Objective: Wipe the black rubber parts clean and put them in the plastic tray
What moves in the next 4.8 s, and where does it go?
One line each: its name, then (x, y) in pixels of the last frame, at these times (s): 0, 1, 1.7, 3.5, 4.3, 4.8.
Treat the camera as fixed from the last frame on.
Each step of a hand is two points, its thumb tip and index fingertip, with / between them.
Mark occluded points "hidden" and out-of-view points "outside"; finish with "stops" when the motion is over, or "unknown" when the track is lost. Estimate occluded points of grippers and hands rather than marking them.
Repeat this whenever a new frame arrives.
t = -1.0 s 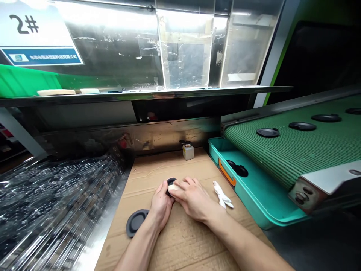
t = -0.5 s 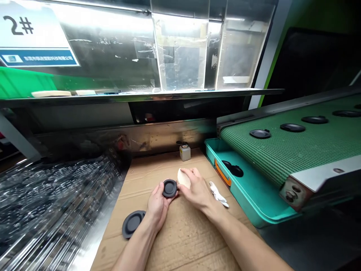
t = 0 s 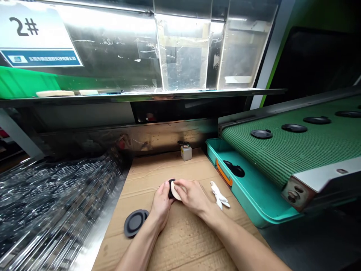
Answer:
round black rubber part: (173, 189) (172, 188) (175, 193) (154, 170) stops
round black rubber part: (261, 134) (261, 134) (261, 134) (215, 162) (167, 190) (171, 189)
cream sponge pad: (175, 190) (181, 183) (189, 180) hidden (166, 194) (167, 195)
left hand: (170, 181)/(174, 179) (167, 182)/(172, 181) (170, 184)/(172, 183) (221, 154)/(212, 154) (163, 183)/(172, 180) (165, 182)/(173, 179)
right hand: (178, 188)/(173, 184) (182, 180)/(180, 176) (190, 177)/(189, 175) (192, 181)/(191, 183) (166, 200)/(166, 184) (169, 197)/(166, 185)

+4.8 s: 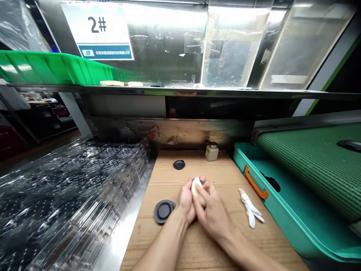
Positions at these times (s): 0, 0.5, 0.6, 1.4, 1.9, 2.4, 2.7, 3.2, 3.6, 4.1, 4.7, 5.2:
round black rubber part: (200, 185) (200, 184) (199, 184) (200, 184) (200, 187) (203, 187) (203, 187) (202, 187) (197, 189) (197, 189) (200, 187) (213, 191)
cream sponge pad: (197, 190) (199, 192) (198, 190) (204, 193) (211, 198) (213, 192) (208, 195) (210, 179) (199, 185) (200, 183) (217, 179) (216, 178)
left hand: (195, 177)/(202, 176) (195, 177)/(202, 176) (195, 177)/(202, 176) (197, 178)/(204, 176) (198, 178)/(205, 178) (200, 178)/(206, 179) (202, 178)/(209, 179) (198, 178)/(205, 177) (198, 178)/(206, 176) (198, 178)/(205, 177) (195, 178)/(202, 177) (225, 201)/(211, 173)
right hand: (200, 193)/(196, 180) (201, 195)/(197, 181) (202, 193)/(198, 180) (204, 188)/(200, 186) (208, 193)/(203, 192) (214, 189)/(207, 185) (209, 191)/(201, 187) (211, 180)/(208, 175) (204, 182)/(204, 179) (204, 184)/(203, 177) (218, 177)/(218, 173) (216, 178)/(215, 175)

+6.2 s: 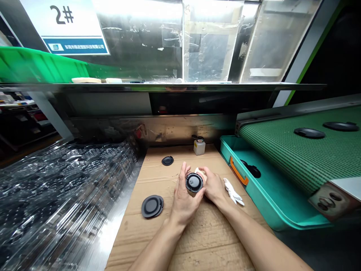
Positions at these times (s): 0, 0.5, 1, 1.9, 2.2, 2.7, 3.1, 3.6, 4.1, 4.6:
round black rubber part: (194, 182) (194, 182) (185, 182) (184, 179) (182, 183) (192, 188) (150, 203) (154, 203) (161, 204) (149, 202)
left hand: (203, 189)/(184, 164) (203, 189)/(188, 165) (180, 175)/(187, 173) (179, 175)/(186, 171) (178, 176)/(188, 176) (196, 182)/(196, 181) (155, 202)/(150, 191) (160, 195)/(155, 192) (166, 215)/(172, 197) (155, 208)/(158, 196)
right hand: (199, 173)/(199, 170) (200, 172)/(200, 169) (194, 177)/(195, 170) (203, 170)/(203, 169) (202, 171)/(202, 170) (201, 173)/(203, 172) (202, 172)/(203, 173) stops

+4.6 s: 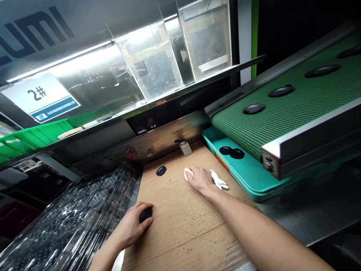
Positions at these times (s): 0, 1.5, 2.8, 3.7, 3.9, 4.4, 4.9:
round black rubber part: (145, 214) hidden (140, 220) stops
round black rubber part: (254, 109) (223, 125) (171, 189) (173, 185) stops
cream sponge pad: (188, 175) hidden (171, 185) (174, 187) (176, 195) (177, 183) (172, 179)
stack of black rubber parts: (147, 216) hidden (142, 223) stops
left hand: (150, 217)/(153, 206) (223, 126)/(217, 119) (166, 181)/(174, 177) stops

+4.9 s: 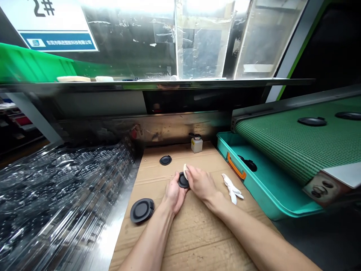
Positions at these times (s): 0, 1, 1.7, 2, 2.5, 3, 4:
cream sponge pad: (186, 172) (199, 168) (184, 181) (186, 177) (199, 170) (199, 172) (202, 182)
white cloth glove: (232, 189) (232, 189) (232, 189) (232, 189) (232, 189) (232, 189) (224, 178)
right hand: (187, 177)/(185, 169) (203, 165)/(201, 162) (190, 174)/(189, 165) (191, 175)/(192, 166) (203, 166)/(201, 166) (202, 167)/(202, 169) (221, 173)/(222, 176)

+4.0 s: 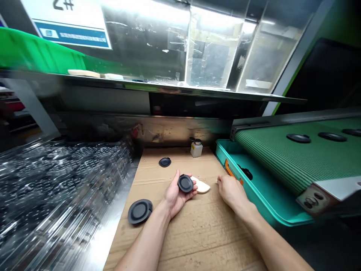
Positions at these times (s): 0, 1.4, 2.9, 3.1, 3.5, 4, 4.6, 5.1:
round black rubber part: (186, 183) (183, 184) (197, 197) (196, 194) (197, 193) (195, 192) (181, 183) (182, 184)
cream sponge pad: (201, 185) (201, 185) hidden hidden hidden hidden (196, 182) (200, 176)
white cloth glove: (222, 183) (193, 140) (197, 178) (197, 178) (197, 176) (198, 177) (226, 215) (226, 215)
left hand: (180, 171)/(191, 175) (174, 171)/(188, 176) (193, 174)/(203, 196) (193, 174)/(202, 196) (193, 175)/(203, 193) (191, 174)/(201, 189) (176, 178)/(189, 180) (175, 176)/(190, 179)
right hand: (219, 178)/(220, 182) (196, 141)/(197, 143) (198, 183)/(198, 186) (198, 183)/(198, 186) (197, 183)/(197, 186) (198, 182)/(197, 184) (198, 186)/(196, 181) (199, 180)/(198, 172)

